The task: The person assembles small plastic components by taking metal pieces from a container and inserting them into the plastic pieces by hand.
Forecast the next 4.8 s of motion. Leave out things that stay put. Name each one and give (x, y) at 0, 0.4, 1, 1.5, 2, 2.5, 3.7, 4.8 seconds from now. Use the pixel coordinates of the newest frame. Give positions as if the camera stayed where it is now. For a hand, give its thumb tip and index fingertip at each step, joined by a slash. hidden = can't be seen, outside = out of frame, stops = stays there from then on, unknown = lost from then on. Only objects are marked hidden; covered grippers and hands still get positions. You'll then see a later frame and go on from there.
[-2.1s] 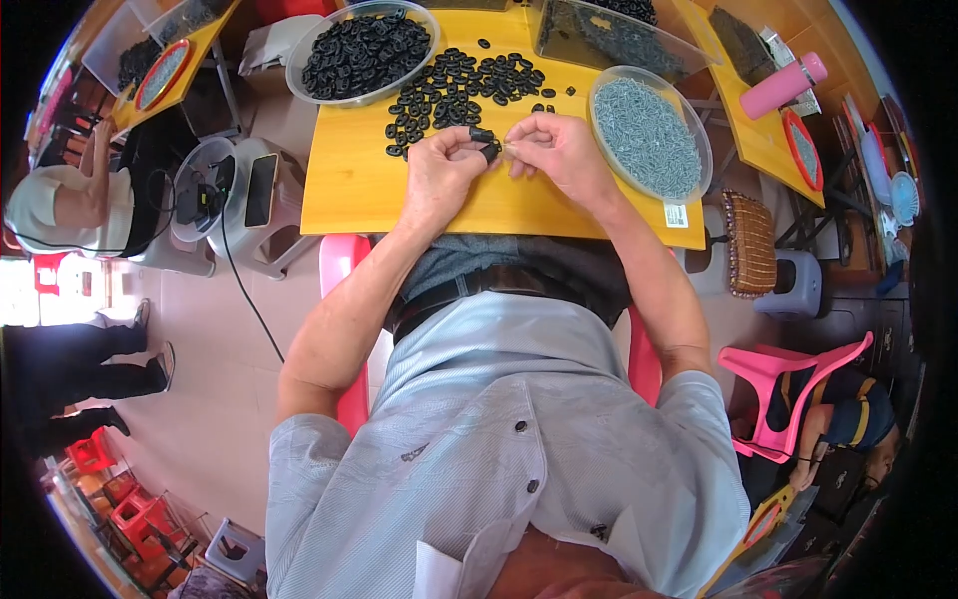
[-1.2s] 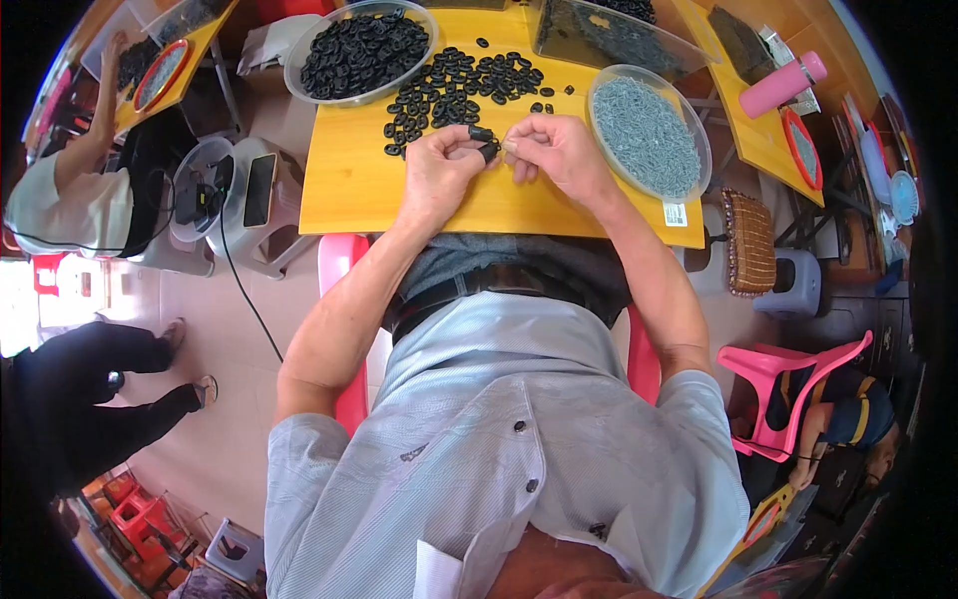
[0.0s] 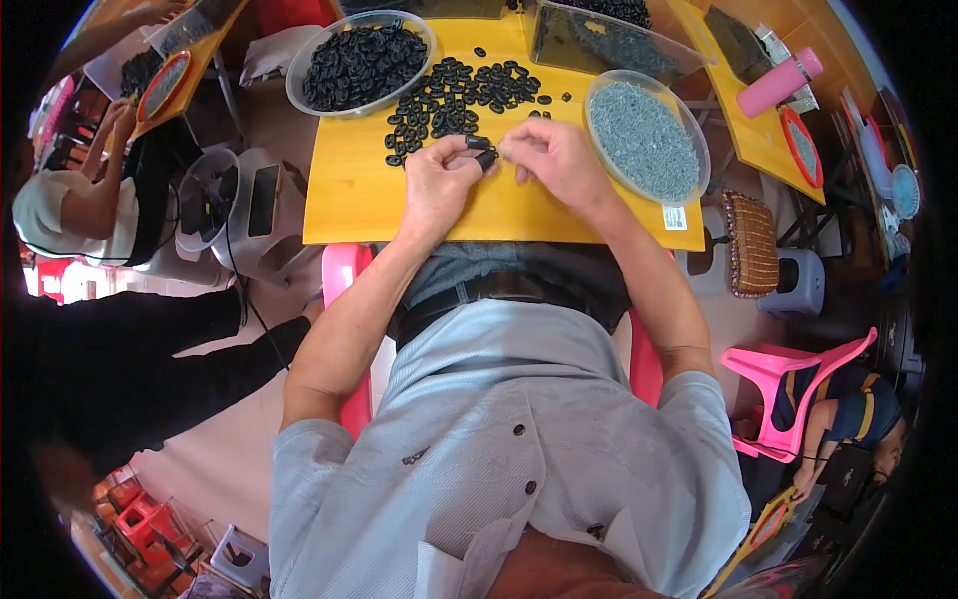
left hand: (486, 158)/(487, 153) (442, 138)/(443, 127) (472, 154)/(476, 147) (477, 154)/(481, 143) (485, 152)/(484, 147) (478, 155)/(481, 146) (487, 156)/(490, 147) (486, 161)/(490, 146)
right hand: (513, 142)/(510, 147) (483, 120)/(479, 116) (520, 143)/(518, 135) (527, 135)/(521, 127) (518, 138)/(506, 124) (511, 146)/(502, 136) stops

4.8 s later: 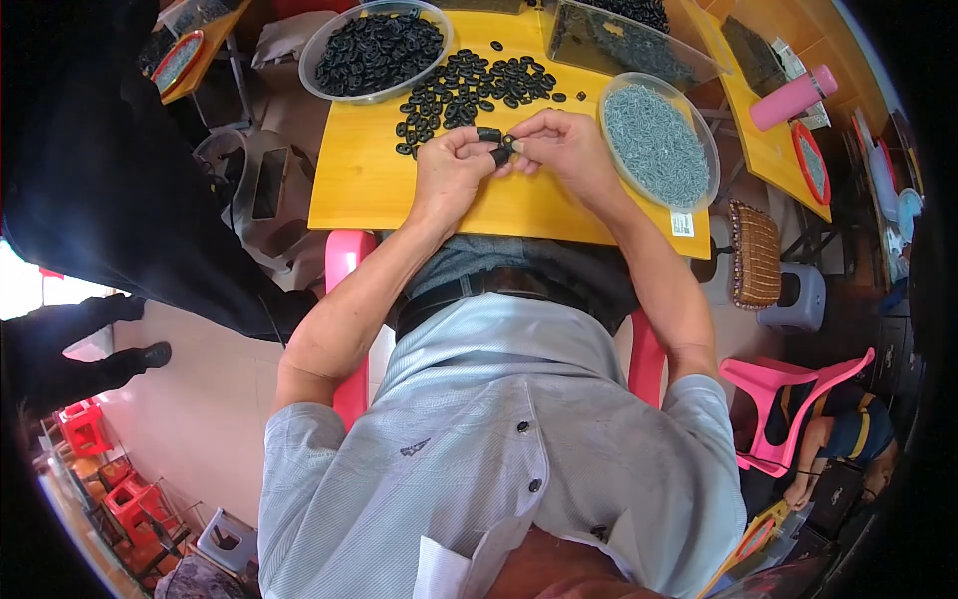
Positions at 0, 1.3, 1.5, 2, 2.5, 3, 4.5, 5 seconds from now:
black oval plastic shell: (507, 142) (515, 165) (514, 167) (519, 170) (515, 168) (520, 172) hidden hidden
left hand: (497, 156)/(502, 141) (506, 182)/(501, 165) (506, 184)/(500, 167) (509, 183)/(507, 163) (509, 179)/(504, 166) (512, 183)/(508, 167) (521, 216)/(508, 204) (517, 208)/(511, 198)
right hand: (521, 145)/(512, 137) (525, 170)/(530, 163) (524, 172)/(529, 166) (538, 172)/(533, 164) (530, 170)/(533, 161) (532, 171)/(532, 159) (575, 76)/(574, 72) (573, 112)/(571, 113)

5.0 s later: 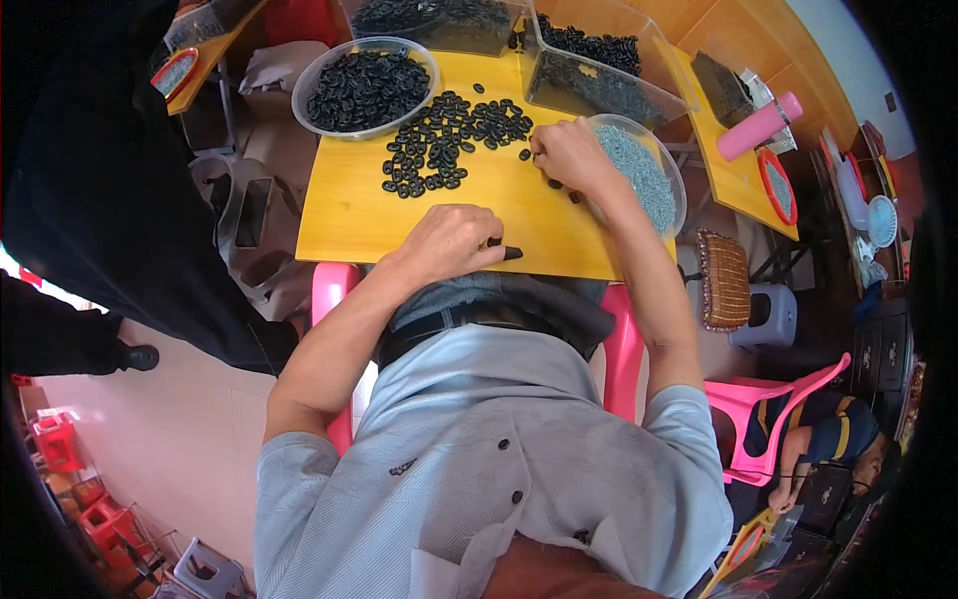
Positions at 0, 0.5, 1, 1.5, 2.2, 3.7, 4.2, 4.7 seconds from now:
small black plastic insert: (536, 156) (496, 178) (494, 187) (489, 182) (484, 195) stops
left hand: (494, 244)/(488, 234) (482, 194)/(488, 188) (485, 189)/(491, 191) (481, 190)/(485, 179) (472, 195)/(477, 188) stops
right hand: (547, 152)/(545, 153) (509, 179)/(503, 176) (506, 185)/(500, 181) (503, 188)/(496, 182) (516, 180)/(515, 179) (608, 187)/(605, 179) (603, 180)/(606, 180) (607, 187)/(605, 183)

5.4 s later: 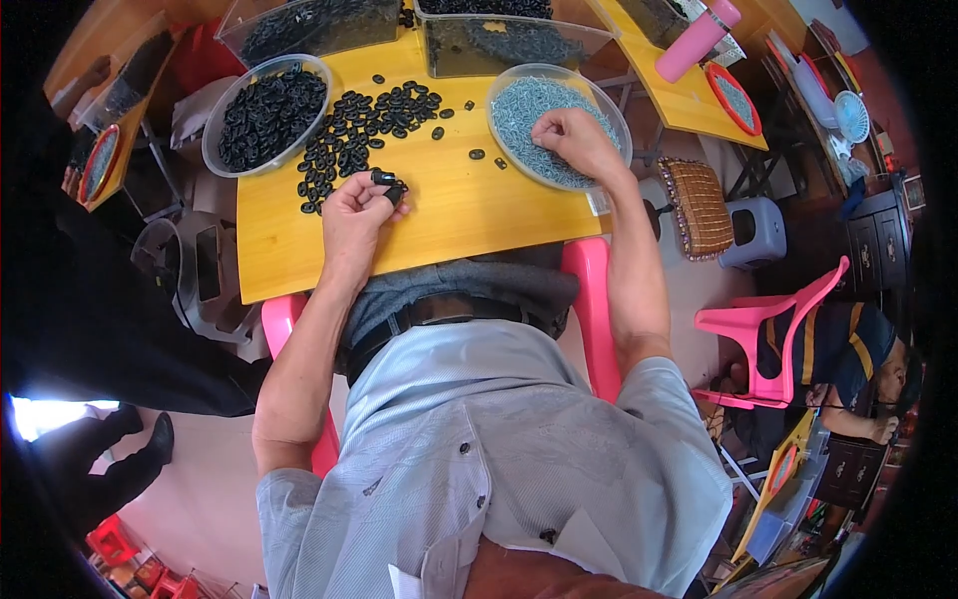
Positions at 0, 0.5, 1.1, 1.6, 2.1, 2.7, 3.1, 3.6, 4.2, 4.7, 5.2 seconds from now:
black oval plastic shell: (437, 132) (437, 132) (437, 132) (437, 132) (437, 132) (420, 144) (408, 152) (404, 169) (410, 163) (407, 168) (404, 170)
small black plastic insert: (404, 187) (405, 187) (407, 187) (411, 186) (413, 185) (387, 175) (378, 168) (389, 166) (393, 172) stops
tiny metal spring: hidden (537, 126) (501, 129) (421, 183) (417, 184) hidden hidden hidden hidden hidden hidden
left hand: (393, 191)/(395, 185) (394, 191)/(396, 186) (394, 196)/(395, 185) (401, 197)/(400, 186) (405, 197)/(403, 188) (379, 186)/(377, 174) (367, 181)/(364, 171) (377, 175)/(377, 167) (382, 180)/(383, 169) (389, 185)/(389, 173) (390, 186)/(392, 174)
right hand: (542, 144)/(541, 138) (541, 130)/(542, 128) (510, 134)/(510, 131) (431, 182)/(430, 176) (428, 183)/(427, 179) (428, 124)/(426, 120) (418, 145)/(412, 138) (417, 168)/(416, 156) (414, 166)/(404, 154) (414, 170)/(404, 159) (412, 171)/(404, 164)

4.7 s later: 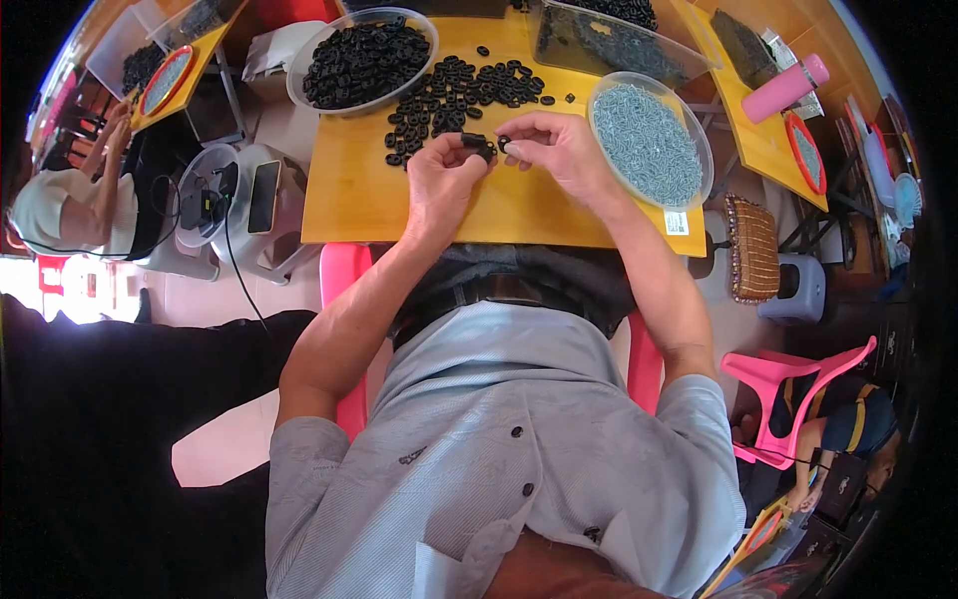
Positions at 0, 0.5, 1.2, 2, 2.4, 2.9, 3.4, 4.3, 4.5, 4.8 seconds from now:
black oval plastic shell: (503, 144) (499, 145) (495, 144) (508, 162) (504, 163) (506, 162) (523, 159) hidden hidden hidden
left hand: (481, 156)/(483, 145) (482, 158)/(486, 147) (484, 155)/(484, 147) (500, 176)/(496, 154) (497, 178)/(489, 163) (495, 176)/(488, 167) (504, 191)/(495, 173) (525, 233)/(526, 218) stops
right hand: (511, 147)/(501, 134) (508, 148)/(500, 139) (508, 144)/(502, 138) (518, 160)/(522, 152) (517, 164)/(519, 156) (516, 163)/(520, 155) (528, 158)/(521, 150) (566, 104)/(560, 94) (589, 108)/(585, 99) (561, 113)/(550, 108)

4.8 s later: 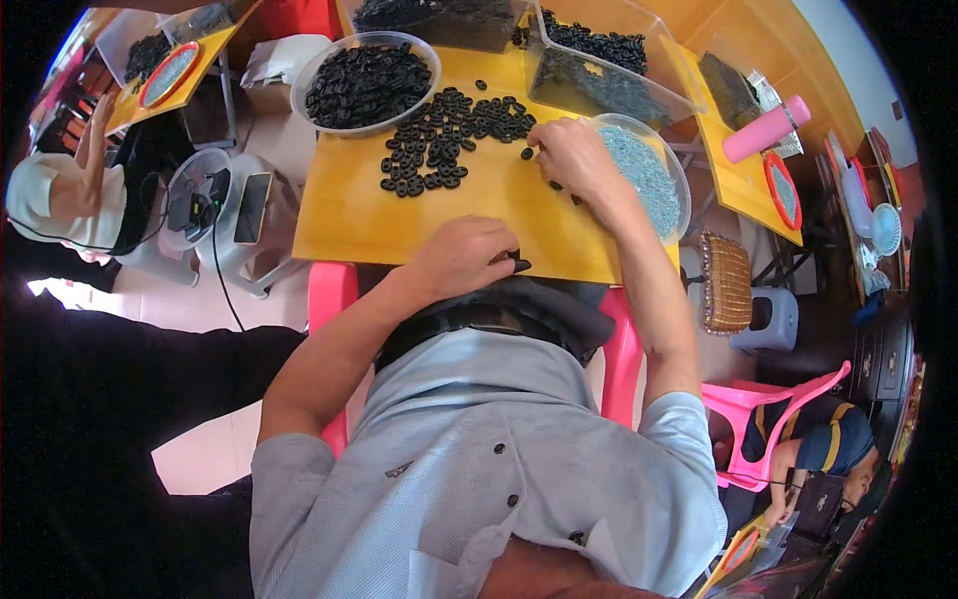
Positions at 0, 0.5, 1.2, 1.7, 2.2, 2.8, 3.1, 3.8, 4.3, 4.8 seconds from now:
small black plastic insert: hidden hidden hidden (496, 134) (495, 183) (486, 184) (485, 182) (481, 189) stops
left hand: (508, 265)/(506, 250) (507, 265)/(506, 250) (509, 264)/(506, 251) (504, 250)/(505, 236) (483, 189)/(488, 183) (471, 182)/(475, 174) (472, 181)/(474, 170) (470, 191)/(477, 180) stops
right hand: (548, 149)/(538, 143) (494, 142)/(492, 136) (485, 128)/(483, 121) (502, 130)/(502, 133) (502, 175)/(497, 177) (496, 195)/(495, 183) (498, 190)/(495, 175) (490, 191)/(491, 187) (618, 175)/(618, 171) (608, 182)/(605, 176)

